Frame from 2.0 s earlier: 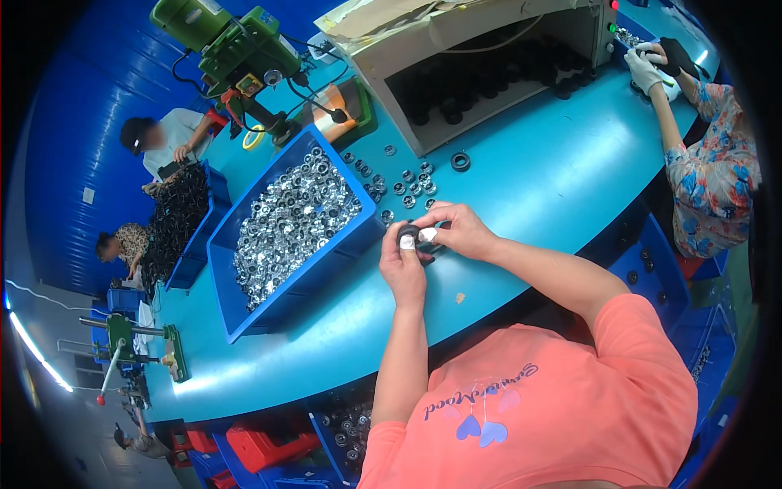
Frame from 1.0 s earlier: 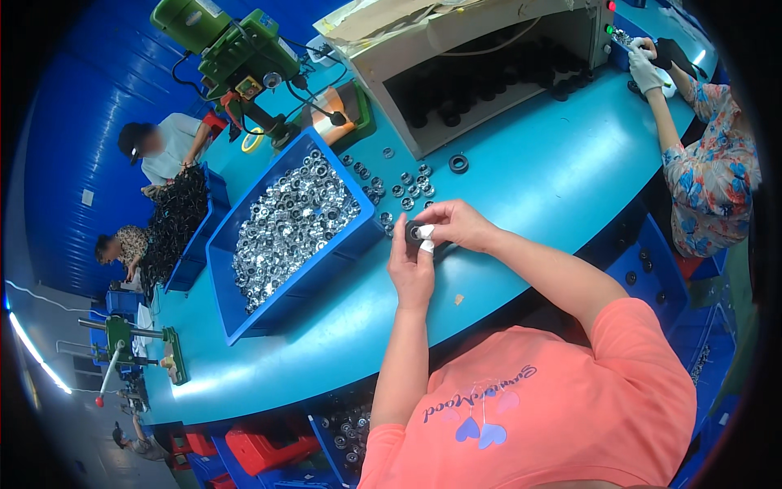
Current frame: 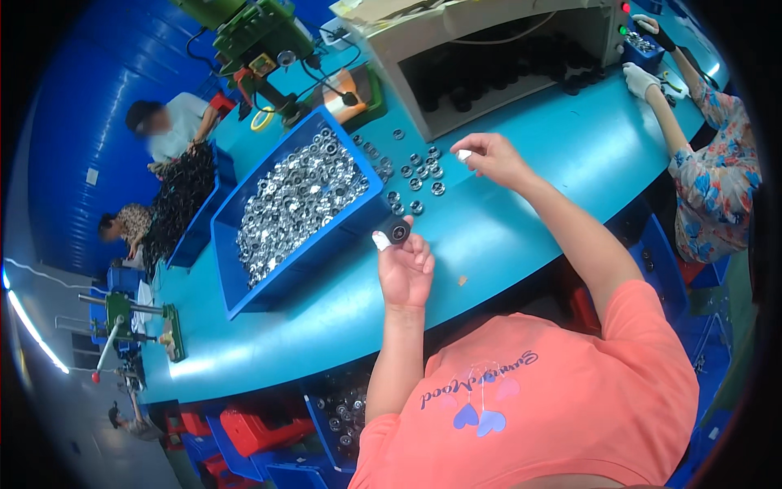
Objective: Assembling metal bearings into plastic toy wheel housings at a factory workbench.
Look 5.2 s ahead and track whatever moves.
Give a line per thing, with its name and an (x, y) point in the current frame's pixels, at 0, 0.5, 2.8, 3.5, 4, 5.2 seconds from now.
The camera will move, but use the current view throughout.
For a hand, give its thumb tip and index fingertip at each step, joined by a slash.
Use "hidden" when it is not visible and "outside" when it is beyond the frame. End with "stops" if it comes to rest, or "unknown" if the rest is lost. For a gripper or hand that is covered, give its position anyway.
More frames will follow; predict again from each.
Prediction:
black wheel with metal bearing: (397, 231) (369, 300) hidden hidden hidden hidden
shiny metal bearing: (437, 188) (437, 188) (434, 209) (428, 231) (429, 231) hidden
left hand: (378, 234)/(409, 218) (356, 301)/(379, 287) (383, 234)/(403, 230) (408, 233)/(409, 218) (421, 230)/(417, 212) (419, 231)/(419, 217)
right hand: (460, 159)/(454, 155) (467, 151)/(464, 146) (437, 217)/(431, 204) (435, 237)/(430, 224) (433, 240)/(427, 223) (433, 236)/(423, 225)

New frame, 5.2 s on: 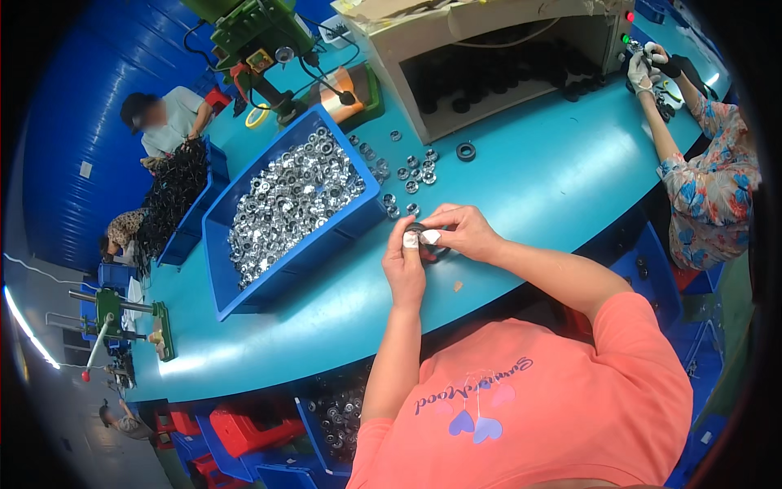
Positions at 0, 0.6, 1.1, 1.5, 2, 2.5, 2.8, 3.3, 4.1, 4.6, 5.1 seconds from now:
left hand: (415, 235)/(415, 221) (413, 235)/(412, 220) (432, 241)/(417, 216) (436, 244)/(419, 218) (439, 244)/(415, 218) (432, 247)/(411, 239) (430, 246)/(414, 239) (431, 247)/(411, 240) (430, 249)/(411, 238) (435, 247)/(414, 237) (437, 247)/(414, 235)

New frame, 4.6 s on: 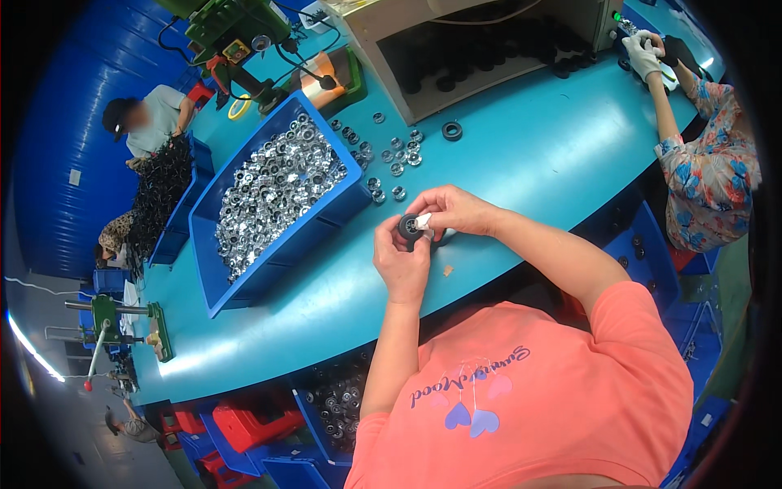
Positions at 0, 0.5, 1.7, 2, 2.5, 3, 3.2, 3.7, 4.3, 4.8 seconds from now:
black toy wheel: (451, 130) (451, 130) (451, 130) (451, 130) (451, 130) (419, 230) (407, 255) (402, 272) (396, 261) (396, 262)
shiny metal bearing: (398, 193) (398, 193) (398, 193) (398, 193) (398, 193) (398, 193) (398, 193) (410, 205) (423, 220) (418, 245)
left hand: (422, 231)/(400, 221) (424, 231)/(400, 219) (419, 233)/(397, 217) (421, 231)/(396, 217) (349, 413)/(333, 394) (396, 239)/(409, 217) (379, 254)/(398, 231) (375, 270)/(394, 246) (368, 263)/(395, 257) (367, 265)/(395, 258)
right hand: (422, 225)/(408, 220) (424, 226)/(410, 221) (430, 228)/(407, 219) (427, 228)/(407, 218) (462, 136)/(458, 118) (431, 244)/(412, 215) (423, 232)/(405, 209) (406, 205)/(401, 198) (422, 229)/(418, 217) (424, 256)/(409, 240)

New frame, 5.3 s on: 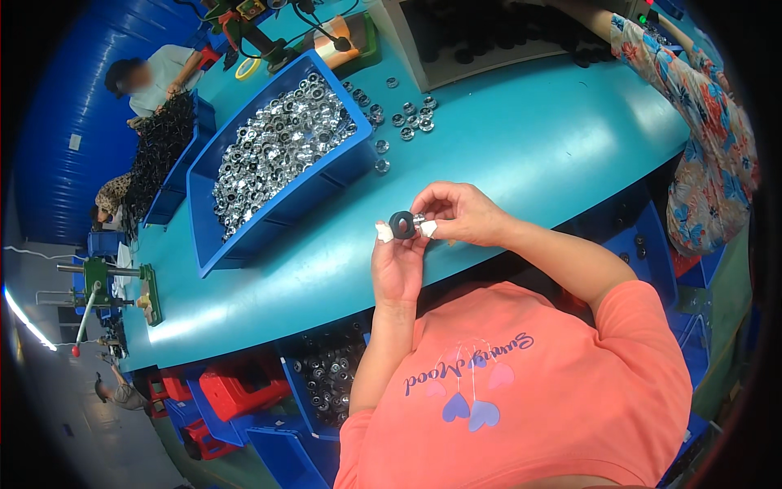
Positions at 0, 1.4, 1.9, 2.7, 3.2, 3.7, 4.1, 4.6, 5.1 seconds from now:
shiny metal bearing: (419, 221) hidden hidden (436, 198) (442, 184) (415, 211) (416, 221) (409, 226) (406, 222)
left hand: (375, 226)/(400, 222) (402, 228)/(406, 221) (405, 227)/(411, 221) (395, 227)/(400, 219) (393, 228)/(397, 219) (396, 227)/(399, 215) (406, 227)/(406, 208) (409, 228)/(406, 215) (408, 221)/(401, 206)
right hand: (425, 235)/(415, 214) (423, 239)/(416, 224) (420, 230)/(419, 227) (433, 215)/(419, 194) (433, 199)/(422, 184) (424, 222)/(412, 206) (425, 228)/(417, 216) (423, 233)/(413, 217) (421, 227)/(410, 212)

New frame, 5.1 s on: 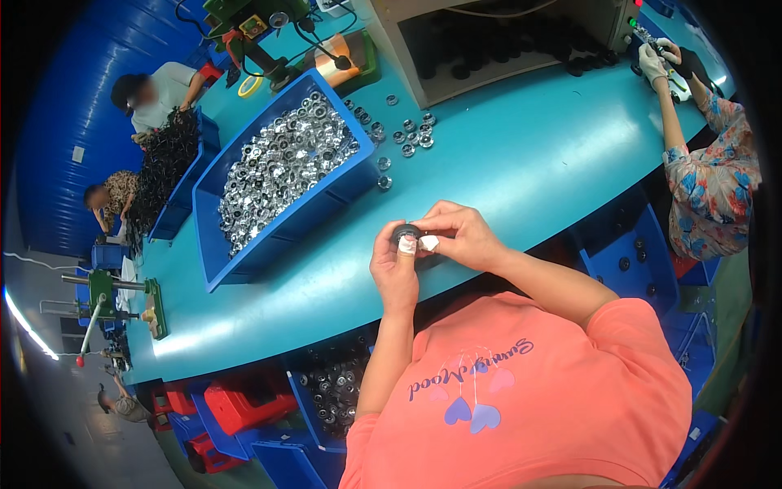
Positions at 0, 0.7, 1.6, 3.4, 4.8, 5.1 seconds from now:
shiny metal bearing: (385, 183) (385, 183) (385, 183) hidden (427, 209) (427, 212)
left hand: (410, 236)/(403, 222) (407, 228)/(402, 211) (429, 242)/(412, 216) (388, 230)/(409, 207) (432, 232)/(408, 218) (431, 231)/(406, 215)
right hand: (423, 242)/(412, 228) (427, 231)/(413, 216) (427, 225)/(417, 221) (397, 188)/(382, 185) (439, 223)/(416, 207) (440, 223)/(414, 212)

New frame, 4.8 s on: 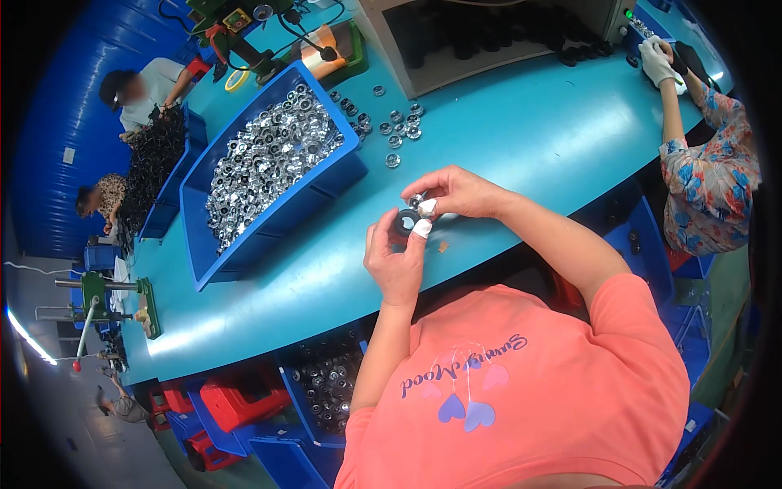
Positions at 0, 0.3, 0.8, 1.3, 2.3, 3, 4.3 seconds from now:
black toy wheel: (407, 222) (405, 218) (404, 217) (403, 216) (403, 215) (400, 214) (386, 218)
left hand: (421, 225)/(396, 211) (420, 225)/(393, 208) (421, 225)/(394, 204) (420, 223)/(393, 203) (420, 225)/(389, 210) (409, 223)/(388, 207) (366, 223)/(388, 200)

